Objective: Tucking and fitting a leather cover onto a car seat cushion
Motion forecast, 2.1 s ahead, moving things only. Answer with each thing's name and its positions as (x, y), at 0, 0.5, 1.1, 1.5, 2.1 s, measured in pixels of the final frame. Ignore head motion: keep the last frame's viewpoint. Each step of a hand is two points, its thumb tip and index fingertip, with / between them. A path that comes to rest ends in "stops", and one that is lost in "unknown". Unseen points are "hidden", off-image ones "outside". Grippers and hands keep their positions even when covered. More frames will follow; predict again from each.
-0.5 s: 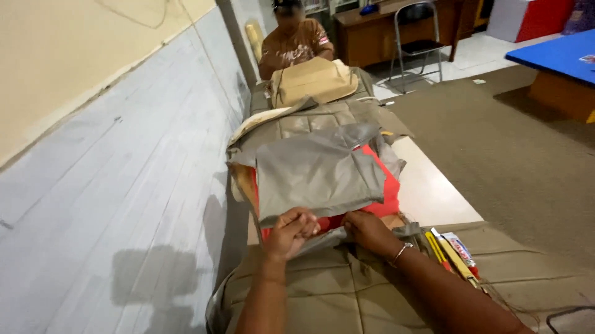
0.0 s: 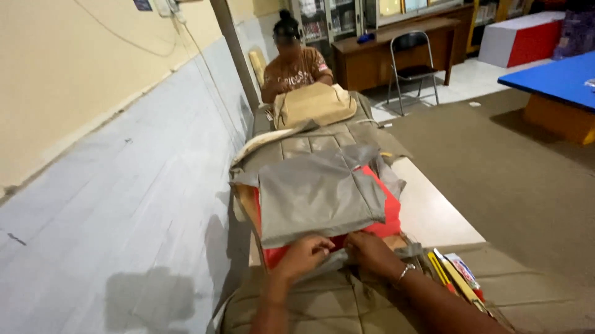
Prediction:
left hand: (328, 251)/(333, 247) (329, 258)/(327, 260) (321, 246)/(327, 258) (327, 252)/(327, 255) (313, 236)/(316, 240)

